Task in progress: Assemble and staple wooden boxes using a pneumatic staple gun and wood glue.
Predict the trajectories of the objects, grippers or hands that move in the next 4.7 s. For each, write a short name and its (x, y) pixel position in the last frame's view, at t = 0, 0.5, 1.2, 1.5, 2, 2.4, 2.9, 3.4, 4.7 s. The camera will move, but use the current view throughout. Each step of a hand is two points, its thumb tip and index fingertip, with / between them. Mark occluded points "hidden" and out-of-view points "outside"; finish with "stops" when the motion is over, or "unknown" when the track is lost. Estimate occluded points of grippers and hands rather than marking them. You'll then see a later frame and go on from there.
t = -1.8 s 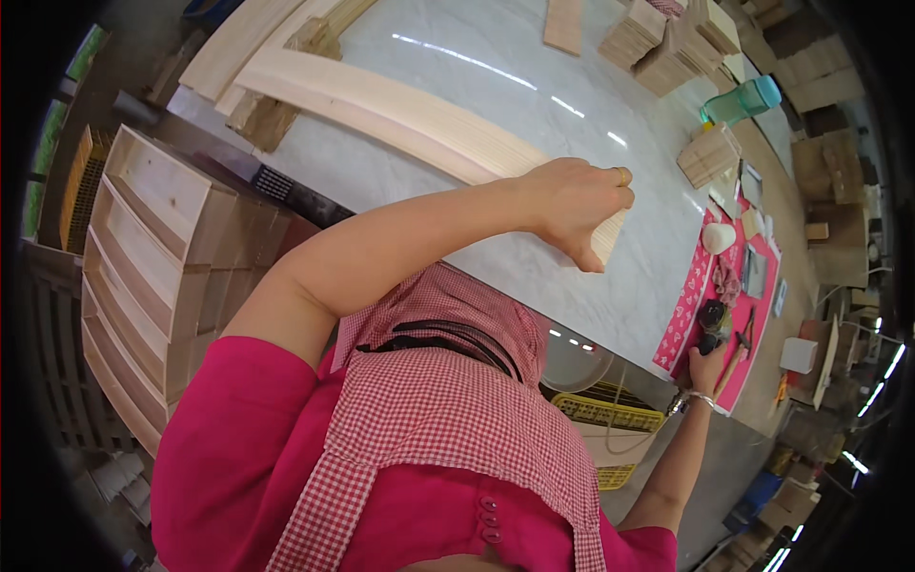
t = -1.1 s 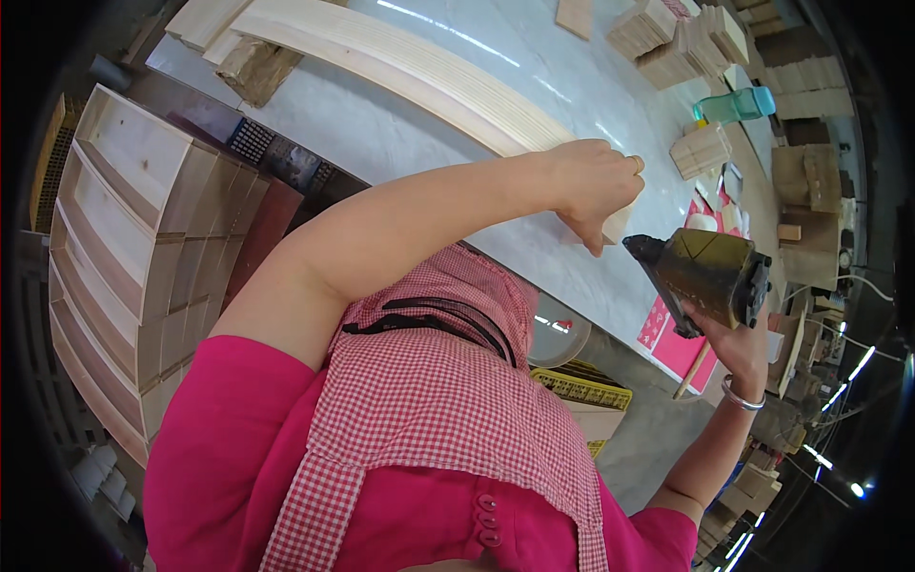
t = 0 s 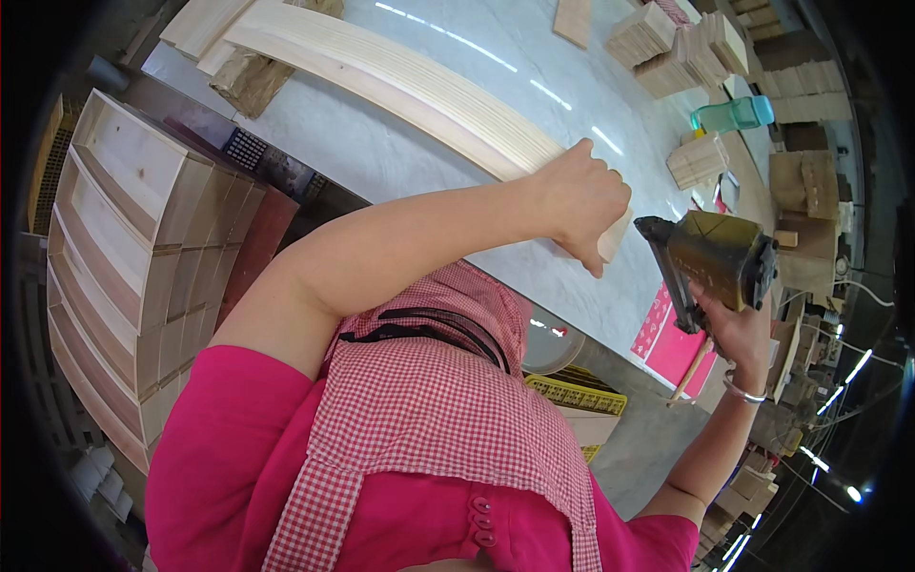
long wooden board with end piece: (429, 100) (427, 104) (430, 109) (570, 49) (537, 131) (474, 185) (496, 184) (484, 176) (505, 160)
pneumatic staple gun: (711, 265) (706, 247) (723, 295) (694, 322) (690, 336) stops
small wooden end panel: hidden hidden hidden hidden hidden (692, 161) (694, 253) (625, 303) (599, 264)
left hand: (588, 264)/(594, 205) (588, 268)/(592, 209) (539, 198)/(534, 144) (625, 60)/(607, 32) (491, 71)/(495, 80) (386, 153)/(400, 161) (499, 272)/(504, 266) (589, 291)/(614, 248) unknown
right hand: (690, 293)/(710, 265) (695, 273)/(708, 245) (699, 314)/(717, 297) (677, 339)/(700, 327) (691, 231)/(711, 236) (671, 156)/(697, 185) (676, 243)/(708, 245) (613, 298)/(624, 291) (579, 268)/(625, 248)

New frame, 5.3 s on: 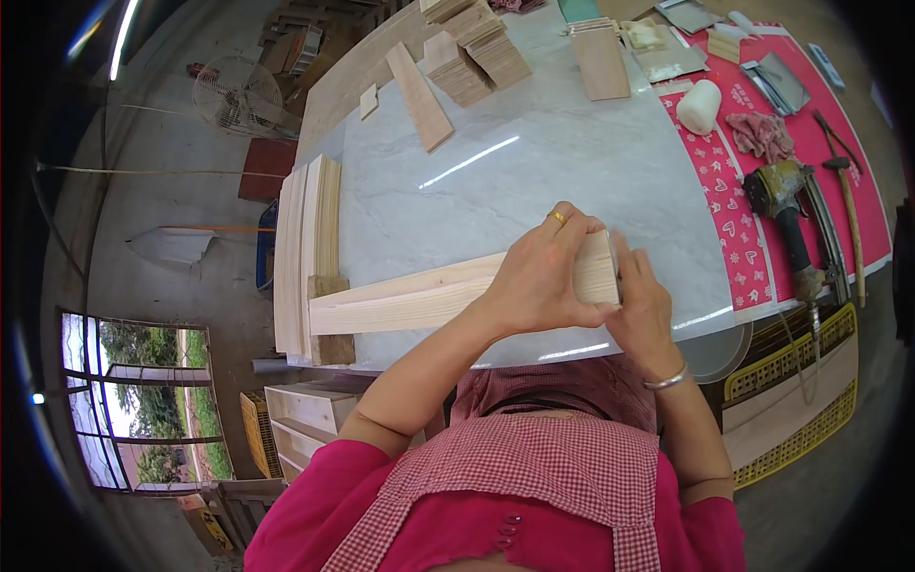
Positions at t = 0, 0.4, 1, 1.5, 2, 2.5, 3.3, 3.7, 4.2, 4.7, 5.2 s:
long wooden board with end piece: (455, 290) (455, 293) (455, 297) (456, 291) (453, 295) (451, 295) (449, 288) (447, 278) stops
pneumatic staple gun: (793, 223) (793, 223) (793, 223) (793, 223) (793, 223) (793, 223) (793, 223) (794, 182) (734, 257) (711, 262) (693, 244)
small wooden end panel: (616, 267) (611, 272) hidden hidden hidden hidden hidden (610, 300) (611, 295) (610, 295) hidden
right hand: (603, 295)/(620, 233) (595, 328)/(618, 236) (611, 313)/(618, 291) (618, 310)/(622, 291) (770, 125)/(778, 126) (641, 239)/(630, 204) (792, 244)/(811, 217) (806, 211)/(818, 185) (791, 278)/(796, 209) (778, 284)/(772, 209) (760, 265)/(759, 197)

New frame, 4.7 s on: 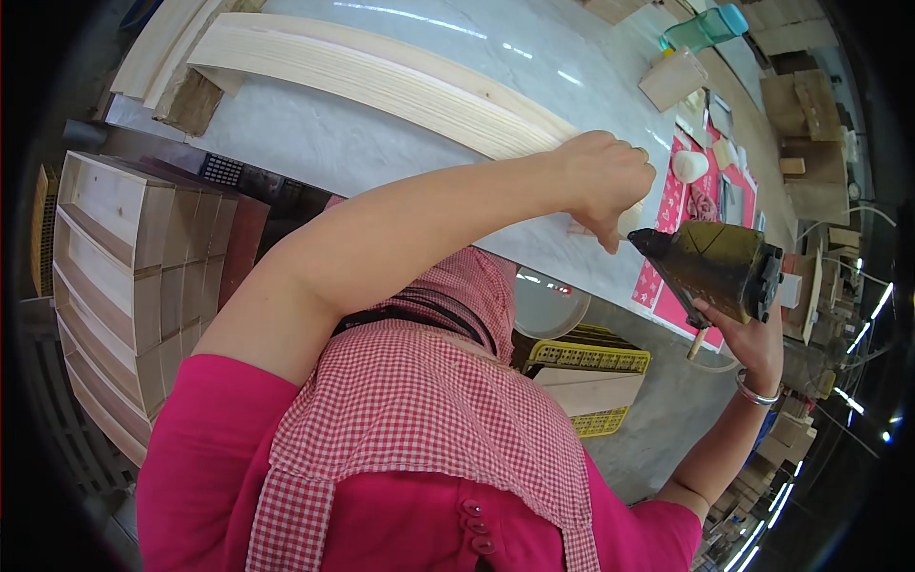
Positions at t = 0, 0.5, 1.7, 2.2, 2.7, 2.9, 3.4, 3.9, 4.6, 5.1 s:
long wooden board with end piece: (415, 86) (415, 89) (408, 96) (434, 147) (431, 184) (429, 181) (461, 156) (503, 165) (492, 158) (499, 164)
pneumatic staple gun: (711, 269) (720, 255) (734, 232) (695, 267) (700, 299) stops
small wooden end panel: (580, 226) hidden hidden (632, 179) (599, 242) (597, 235) (626, 205) (683, 247) stops
white glue bottle with red nozzle: (689, 166) (689, 166) (689, 166) (689, 166) (687, 160) (685, 163) (760, 221) (609, 96) (386, 65) (386, 46)
left hand: (604, 239)/(622, 189) (608, 233)/(608, 175) (605, 227)/(615, 141) (451, 163)/(462, 146) (442, 214)/(462, 174) (436, 208)/(458, 163) (472, 186)/(496, 148) (499, 193)/(507, 136) (489, 181)/(484, 128) (489, 182)/(485, 124)
right hand: (706, 307)/(730, 269) (712, 290)/(733, 258) (712, 258)/(728, 243) (669, 289)/(697, 278) (667, 149)/(699, 171) (667, 150)/(694, 172) (754, 221)/(756, 229) (642, 108)/(632, 87) (394, 62)/(438, 34) (397, 25)/(431, 25)

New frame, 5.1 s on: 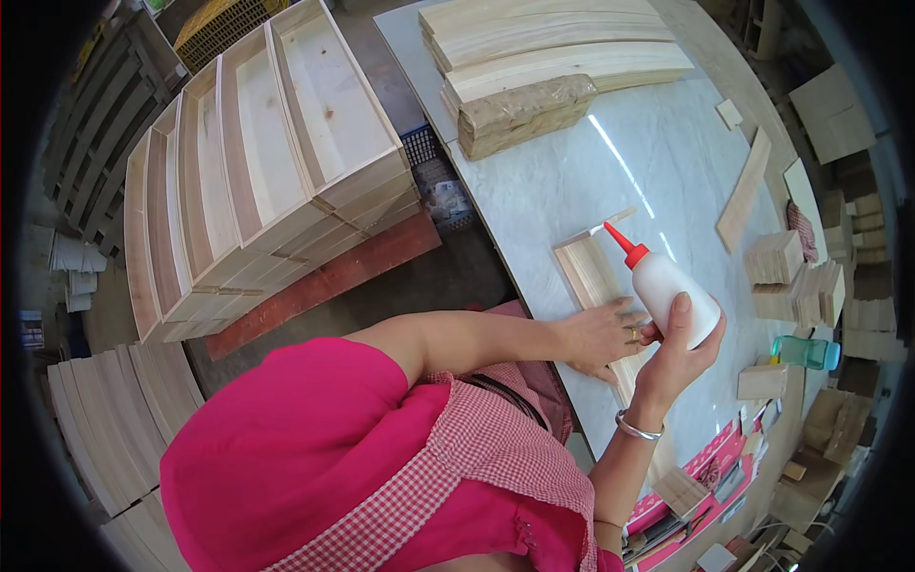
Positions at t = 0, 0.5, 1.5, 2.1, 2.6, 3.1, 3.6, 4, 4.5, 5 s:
long wooden board with end piece: (620, 366) (624, 367) (606, 332) (606, 337) stops
small wooden end panel: (682, 492) (682, 491) (670, 469) (672, 468) stops
white glue bottle with red nozzle: (672, 295) (697, 279) (682, 546) (701, 525) (705, 519) (724, 430) (725, 439) stops
long plain wooden board: (568, 64) (568, 64) (568, 64) (568, 64) (568, 64) (568, 64) (584, 56) (577, 27) (754, 278) (685, 377)
left hand: (615, 384)/(643, 342) (613, 383)/(645, 343) (582, 323)/(622, 299) unknown
right hand: (689, 292)/(694, 293) (718, 281)/(715, 287) (683, 562)/(685, 549) (701, 531)/(706, 527) (696, 524)/(699, 526) (717, 438)/(719, 448) (681, 508)/(686, 507) (681, 520)/(698, 526) (728, 512)/(735, 502) (694, 491)/(707, 484)

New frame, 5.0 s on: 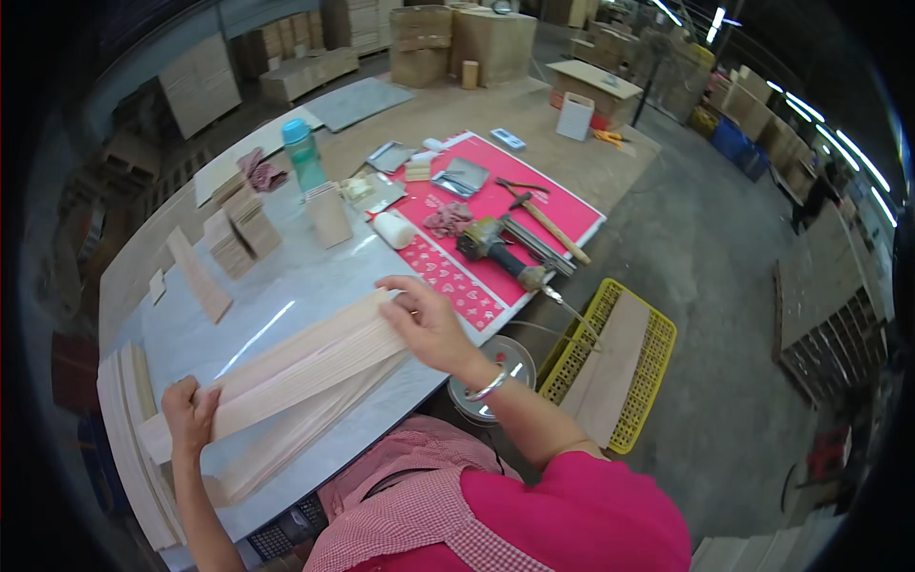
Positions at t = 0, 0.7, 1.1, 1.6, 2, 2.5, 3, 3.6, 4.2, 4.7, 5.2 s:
long wooden board with end piece: (312, 426) (312, 426) (312, 426) (312, 426) (312, 426) (312, 426) (312, 426) (312, 426) (312, 426) (312, 426) (311, 467)
long plain wooden board: (283, 375) (238, 388) (248, 396) (241, 410) (232, 419) (236, 416) (238, 413) (246, 394) (241, 402) (197, 374) (244, 507)
left hand: (209, 395)/(191, 405) (362, 387)/(337, 316) (377, 390)/(366, 333) (366, 394)/(345, 330) (365, 404)/(345, 341) (371, 398)/(352, 328) (361, 394)/(344, 321) (368, 387)/(342, 317) (349, 390)/(309, 317) (346, 319)/(311, 264) (368, 414)/(328, 376)
right hand: (384, 306)/(379, 285) (344, 339)/(354, 298) (366, 352)/(378, 308) (418, 395)/(422, 361) (517, 467)/(523, 448) (550, 558)/(551, 545) outside/(539, 561) (600, 519)/(591, 514) (589, 448)/(593, 448) (439, 336)/(409, 288) (416, 350)/(383, 306)

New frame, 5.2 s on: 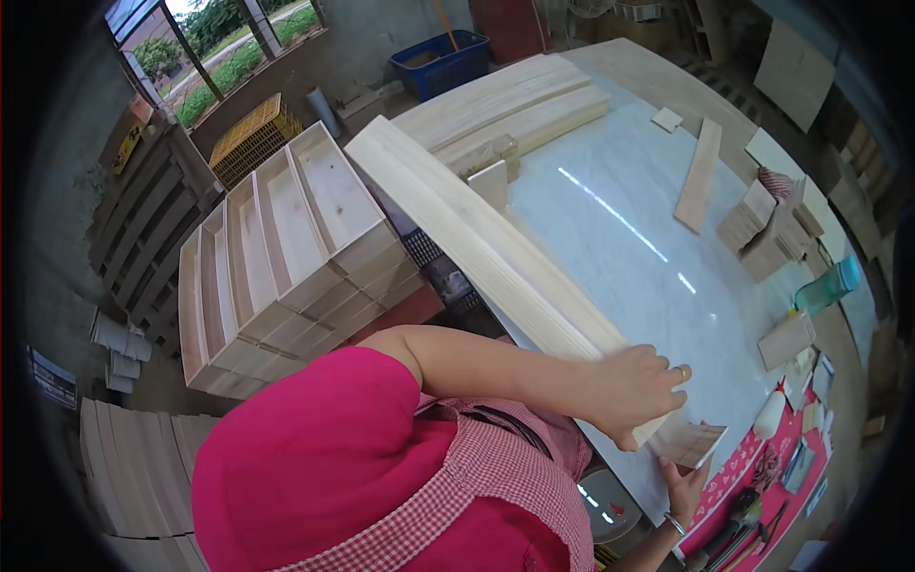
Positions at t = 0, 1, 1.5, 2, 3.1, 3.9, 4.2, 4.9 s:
long wooden board with end piece: (550, 347) (586, 341) (604, 338) (598, 336) (616, 342) stops
long plain wooden board: (500, 265) (616, 313) (623, 317) (622, 320) hidden (630, 326) (625, 322) (635, 325)
left hand: (623, 442)/(666, 401) (667, 436)/(712, 399) (664, 434)/(710, 397) (662, 433)/(706, 394) unknown
right hand: (660, 464)/(704, 426) (642, 441)/(684, 401) (640, 439)/(683, 400) (641, 439)/(684, 399) (668, 438)/(716, 416) (642, 464)/(676, 443) (699, 459)/(719, 450) (764, 462)/(763, 464)

